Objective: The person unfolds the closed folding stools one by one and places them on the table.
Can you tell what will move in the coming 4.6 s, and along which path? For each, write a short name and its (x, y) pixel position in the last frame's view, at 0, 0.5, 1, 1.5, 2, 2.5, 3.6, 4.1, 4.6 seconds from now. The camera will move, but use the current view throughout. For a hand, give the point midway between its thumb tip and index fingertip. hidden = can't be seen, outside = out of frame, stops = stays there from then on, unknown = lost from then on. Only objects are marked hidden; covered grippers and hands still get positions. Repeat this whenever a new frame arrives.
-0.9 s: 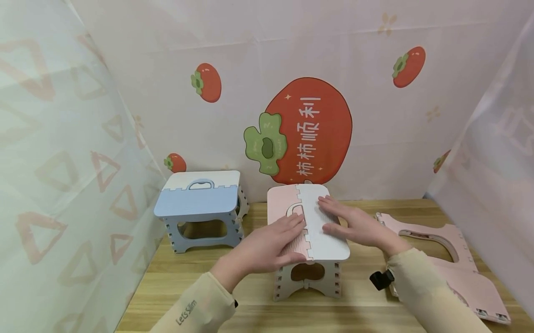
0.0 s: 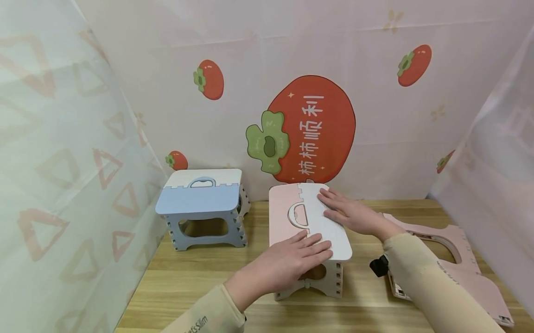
pink and white folding stool: (309, 231) (305, 229) (302, 227) (301, 226) (300, 222) (299, 220) (300, 217) (299, 214) (296, 210)
left hand: (317, 263) (306, 259) (300, 255) (298, 252) (292, 244) (288, 238) (276, 228) (271, 226) (279, 224)

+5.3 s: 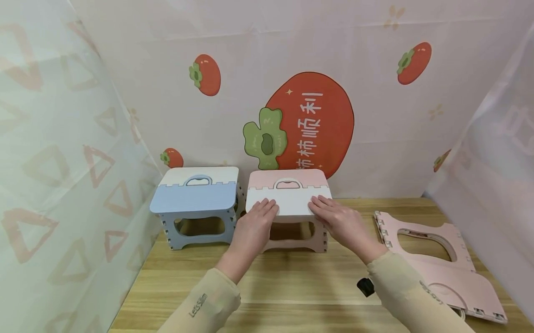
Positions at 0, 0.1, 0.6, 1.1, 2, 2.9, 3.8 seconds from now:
right hand: (310, 214) (309, 213) (306, 209) (304, 205) (303, 202) (303, 201) (313, 209)

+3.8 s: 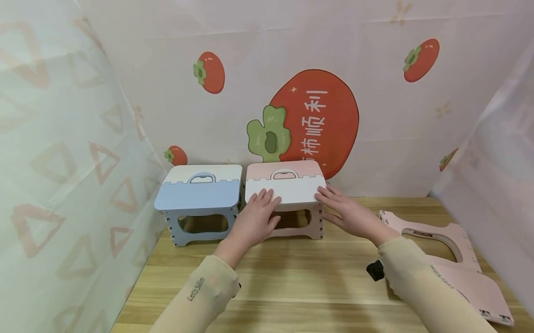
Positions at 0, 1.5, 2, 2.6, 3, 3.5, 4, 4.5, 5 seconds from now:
pink and white folding stool: (446, 267) (438, 263) (437, 264) (433, 265) (426, 264) (419, 266) (416, 268) (413, 270) (411, 273)
left hand: (276, 209) (292, 249) (297, 260) (311, 279) (318, 287) (329, 297) (344, 310) (358, 316) (369, 319)
right hand: (316, 208) (399, 252) (411, 262) (407, 263) (396, 265) (390, 271) (385, 270) (381, 268) (378, 265)

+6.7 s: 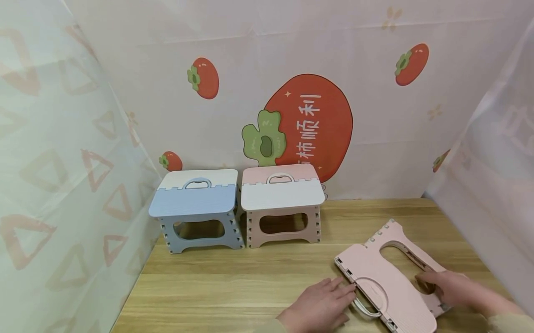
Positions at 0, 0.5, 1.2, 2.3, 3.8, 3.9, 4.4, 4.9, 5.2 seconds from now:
pink and white folding stool: (397, 277) (392, 278) (386, 275) (385, 275) (384, 273) (385, 273) (386, 270) (385, 266) (385, 265)
left hand: (352, 309) (344, 299) (339, 287) (338, 276) (339, 276) (339, 275) (342, 266) (344, 258) (345, 256)

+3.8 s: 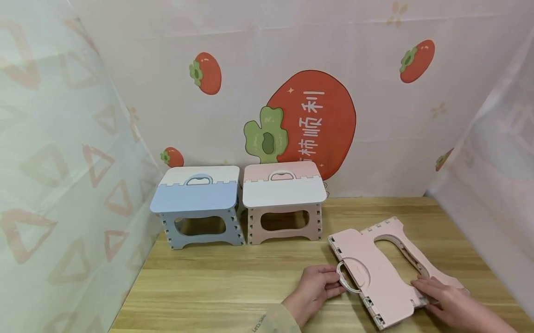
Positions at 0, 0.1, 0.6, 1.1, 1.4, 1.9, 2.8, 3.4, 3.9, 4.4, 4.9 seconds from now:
pink and white folding stool: (385, 272) (386, 272) (387, 268) (386, 264) (386, 263) (383, 257) (379, 251) (378, 246) (376, 243) (375, 242) (373, 242)
left hand: (339, 274) (340, 273) (343, 264) (345, 257) (347, 254) (346, 247) (347, 237) (349, 227) (351, 220) (351, 216) (348, 209)
right hand: (411, 297) (413, 297) (414, 295) (417, 293) (415, 293) (411, 290) (405, 288) (401, 284) (395, 282) (390, 281) (384, 283)

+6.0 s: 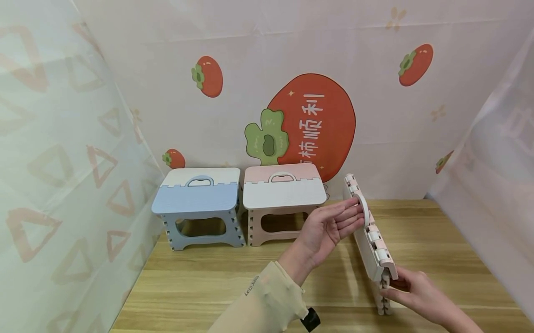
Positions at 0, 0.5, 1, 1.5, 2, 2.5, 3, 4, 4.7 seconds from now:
left hand: (351, 204) (353, 204) (356, 208) (345, 217) (341, 257) (350, 280) (359, 288) (363, 289) (367, 286)
right hand: (376, 282) (370, 282) (365, 283) (364, 283) (366, 284) (366, 283) (367, 282) stops

